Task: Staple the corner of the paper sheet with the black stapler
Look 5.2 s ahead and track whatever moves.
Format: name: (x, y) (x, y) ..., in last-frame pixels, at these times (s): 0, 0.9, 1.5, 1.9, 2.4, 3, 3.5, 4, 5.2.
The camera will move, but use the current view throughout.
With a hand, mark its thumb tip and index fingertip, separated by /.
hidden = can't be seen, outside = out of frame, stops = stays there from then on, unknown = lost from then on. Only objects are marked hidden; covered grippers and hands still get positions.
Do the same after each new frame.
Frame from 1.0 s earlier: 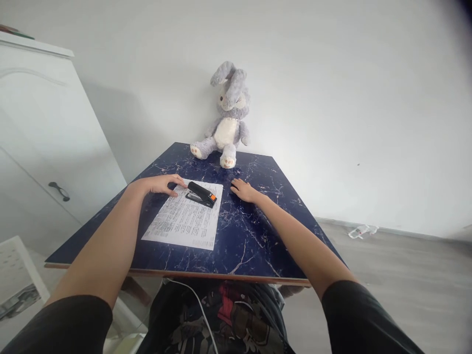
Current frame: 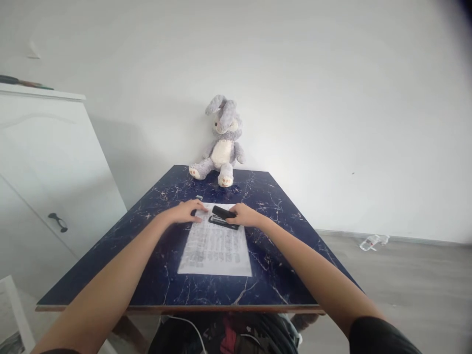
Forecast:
black stapler with orange button: (224, 217) (243, 218) (245, 220) (245, 219) (243, 220) (272, 215) (271, 210) stops
printed paper sheet: (216, 241) (241, 242) (240, 242) (240, 242) (240, 242) (237, 241) (233, 239) stops
right hand: (227, 221)/(233, 222) (235, 212)/(234, 214) (244, 204)/(244, 215) (245, 205)/(245, 216) (235, 223)/(239, 217) (260, 213)/(266, 213) (266, 213)/(261, 209) (267, 214)/(259, 207) (271, 216)/(262, 207)

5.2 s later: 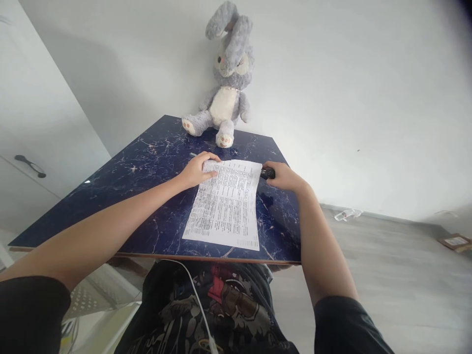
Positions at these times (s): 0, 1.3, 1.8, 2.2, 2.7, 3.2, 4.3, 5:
black stapler with orange button: (270, 175) (265, 179) (262, 178) (260, 180) (264, 175) (242, 195) (253, 195) (236, 200)
printed paper sheet: (225, 202) (224, 204) (223, 199) (223, 200) (221, 202) (223, 209) (248, 207) (233, 212)
left hand: (217, 173)/(219, 163) (217, 175)/(222, 162) (216, 171)/(220, 161) (214, 172)/(219, 160) (208, 164)/(209, 159) (203, 165)/(205, 162) (191, 164)/(197, 160) (196, 165)/(198, 166)
right hand: (269, 181)/(261, 172) (262, 186)/(260, 180) (256, 184)/(258, 179) (256, 186)/(253, 178) (254, 170)/(256, 162) (228, 187)/(230, 187) (239, 190)/(242, 190) (217, 196)/(223, 195)

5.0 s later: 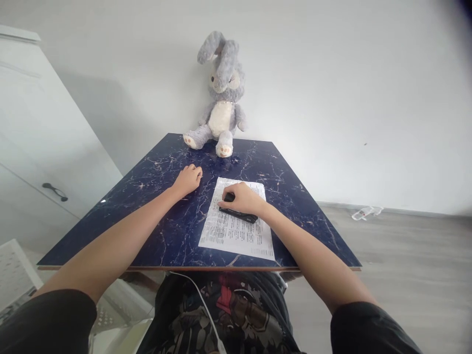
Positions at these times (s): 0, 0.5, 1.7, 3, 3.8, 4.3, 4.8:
black stapler with orange button: (238, 207) (237, 207) (224, 202) (233, 185) (229, 192) stops
printed paper sheet: (237, 219) (235, 219) (221, 212) stops
left hand: (199, 176)/(201, 177) (200, 176)/(201, 178) (208, 166)/(212, 176) (205, 170)/(204, 168) (200, 196)/(195, 192) (186, 192)/(193, 189) (224, 179)/(217, 171)
right hand: (219, 205)/(225, 204) (235, 211)/(235, 206) (238, 209)/(225, 202) (234, 192)/(228, 184) (232, 199)/(228, 193) (232, 199)/(229, 194) (226, 191)/(222, 176)

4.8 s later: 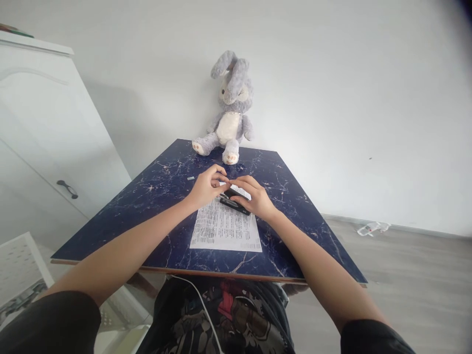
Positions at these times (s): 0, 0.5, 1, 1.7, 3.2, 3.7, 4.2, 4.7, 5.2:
black stapler with orange button: (235, 201) (237, 201) (237, 201) (237, 201) (236, 199) (235, 199) (235, 200) (236, 196) (259, 183)
left hand: (232, 186)/(225, 177) (205, 175)/(207, 175) (194, 182)/(199, 178) (223, 184)/(219, 182) (223, 195)/(225, 192) (223, 195)/(225, 192) (219, 197)/(219, 195) (226, 197)/(225, 189) (225, 193)/(226, 187)
right hand: (233, 197)/(229, 182) (256, 186)/(256, 185) (269, 185)/(270, 180) (263, 177)/(260, 176) (233, 204)/(237, 202) (233, 204)/(238, 203) (233, 203)/(239, 202) (234, 198)/(238, 197) (256, 183)/(256, 182)

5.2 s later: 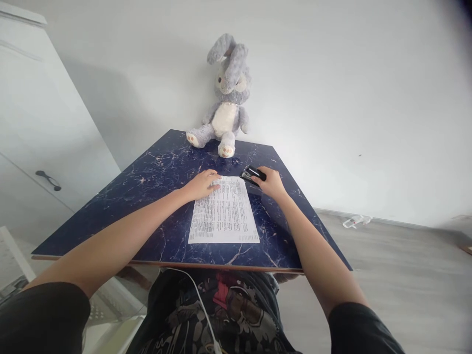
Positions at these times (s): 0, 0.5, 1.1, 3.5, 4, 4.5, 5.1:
black stapler with orange button: (254, 177) (256, 184) (254, 187) (240, 195) (186, 190) (219, 194) (236, 195)
printed paper sheet: (223, 209) (222, 209) (222, 210) (228, 214) (176, 212) (210, 212) (228, 216)
right hand: (252, 177)/(252, 175) (255, 183)/(255, 182) (249, 188)/(246, 185) (227, 176)/(229, 170) (179, 169)/(178, 163) (216, 191)/(207, 183) (245, 201)/(238, 193)

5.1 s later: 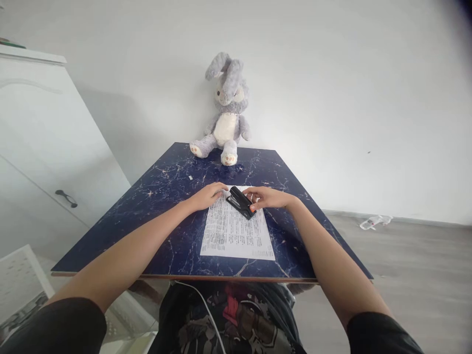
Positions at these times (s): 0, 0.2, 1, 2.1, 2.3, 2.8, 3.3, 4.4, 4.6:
small strip of staples: (190, 177) (190, 177) (190, 177) (190, 177) (190, 177) (193, 180) (196, 182) (222, 192) (224, 193)
left hand: (222, 192)/(229, 191) (222, 185)/(226, 188) (216, 175)/(222, 182) (224, 185)/(222, 178) (234, 194)/(227, 184) (196, 177)/(197, 173) (196, 183)/(198, 182) (230, 196)/(231, 194) (230, 198)/(233, 186)
right hand: (250, 209)/(242, 200) (249, 210)/(242, 205) (241, 194)/(236, 193) (232, 202)/(236, 193) (229, 204)/(224, 190) (266, 183)/(266, 186) (248, 185)/(246, 185) (236, 204)/(236, 198) (236, 204)/(237, 199)

